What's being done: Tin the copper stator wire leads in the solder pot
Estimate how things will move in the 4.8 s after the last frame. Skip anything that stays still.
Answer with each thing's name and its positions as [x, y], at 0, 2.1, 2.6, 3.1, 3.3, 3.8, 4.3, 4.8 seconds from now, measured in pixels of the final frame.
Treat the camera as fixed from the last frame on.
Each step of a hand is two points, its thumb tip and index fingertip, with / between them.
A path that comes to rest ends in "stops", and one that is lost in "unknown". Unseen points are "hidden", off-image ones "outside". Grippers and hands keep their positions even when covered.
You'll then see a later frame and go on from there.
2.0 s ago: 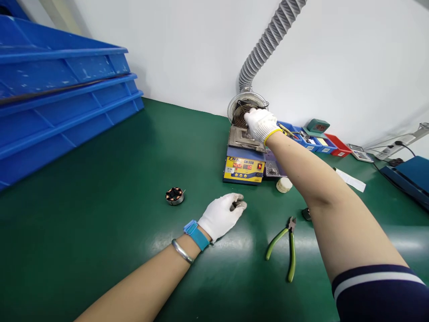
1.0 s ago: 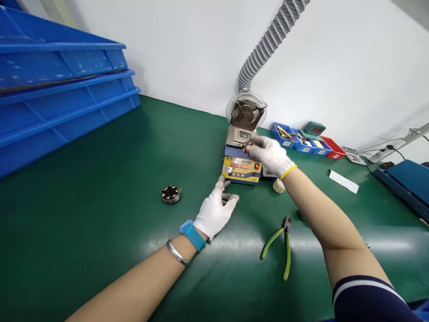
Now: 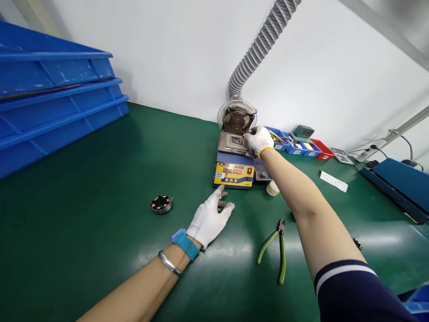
copper-wound stator: [161, 204] [209, 208] [218, 201] [222, 195] [222, 197] [225, 199] stops
right hand: [245, 134]/[249, 134] [223, 217]/[222, 209] [223, 202]/[225, 187] [224, 199]/[225, 187] [224, 201]/[224, 189] [228, 199]/[223, 186] [227, 200]/[223, 186] [223, 203]/[223, 189]

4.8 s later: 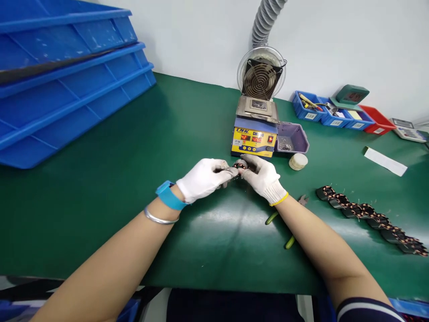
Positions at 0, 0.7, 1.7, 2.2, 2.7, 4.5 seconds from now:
copper-wound stator: [240, 167] [244, 162] [259, 80] [250, 94] [226, 149] [273, 91]
left hand: [237, 171]/[224, 181] [236, 171]/[230, 176] [244, 171]/[242, 176] [239, 163]/[239, 156] [225, 158]/[223, 142] [238, 164]/[237, 153]
right hand: [238, 170]/[240, 156] [241, 164]/[245, 153] [253, 95]/[258, 86] [245, 98]/[251, 86] [226, 135]/[227, 153] [268, 90]/[273, 92]

